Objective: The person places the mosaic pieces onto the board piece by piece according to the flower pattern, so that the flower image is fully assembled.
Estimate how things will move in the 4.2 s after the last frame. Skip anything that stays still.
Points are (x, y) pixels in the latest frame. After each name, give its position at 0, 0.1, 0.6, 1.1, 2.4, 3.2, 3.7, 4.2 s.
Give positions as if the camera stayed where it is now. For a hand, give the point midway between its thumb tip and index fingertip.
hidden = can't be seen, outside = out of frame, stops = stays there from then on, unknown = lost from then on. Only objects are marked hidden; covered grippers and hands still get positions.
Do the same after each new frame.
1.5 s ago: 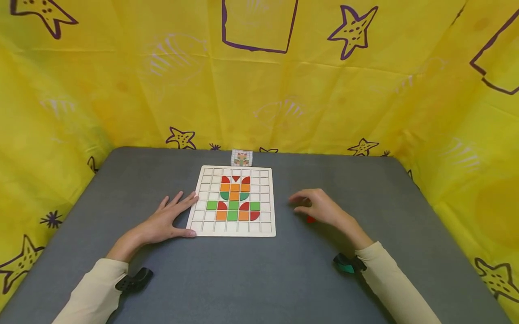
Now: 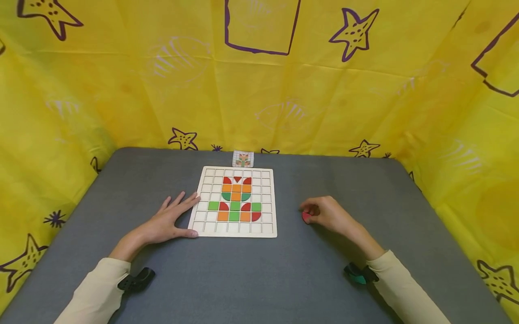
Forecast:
red quarter-circle mosaic piece: (306, 217) (305, 217) (299, 215) (282, 210) (242, 207) (214, 210) (212, 214) (212, 215)
right hand: (302, 217) (300, 216) (293, 213) (274, 209) (233, 206) (205, 208) (203, 212) (202, 212)

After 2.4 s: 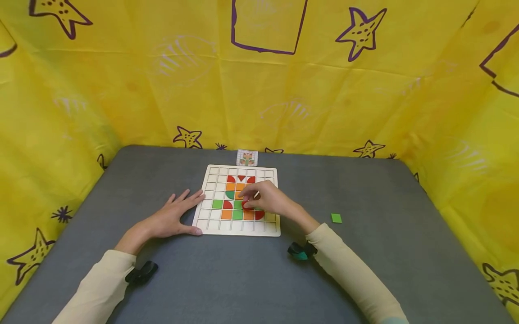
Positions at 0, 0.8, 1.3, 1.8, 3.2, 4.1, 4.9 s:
red quarter-circle mosaic piece: (246, 205) (218, 208) (216, 212) stops
right hand: (237, 205) (210, 206) (207, 210) (207, 210) (246, 197) (302, 200) (336, 211)

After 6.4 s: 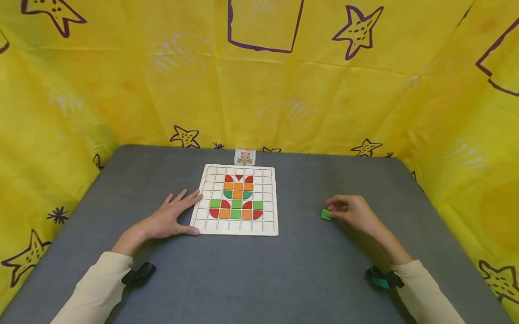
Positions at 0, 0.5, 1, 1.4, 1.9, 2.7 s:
green square mosaic piece: (326, 214) (305, 212) (289, 210) (274, 213) (261, 218) hidden
right hand: (324, 211) (302, 209) (286, 208) (272, 211) (258, 216) unknown

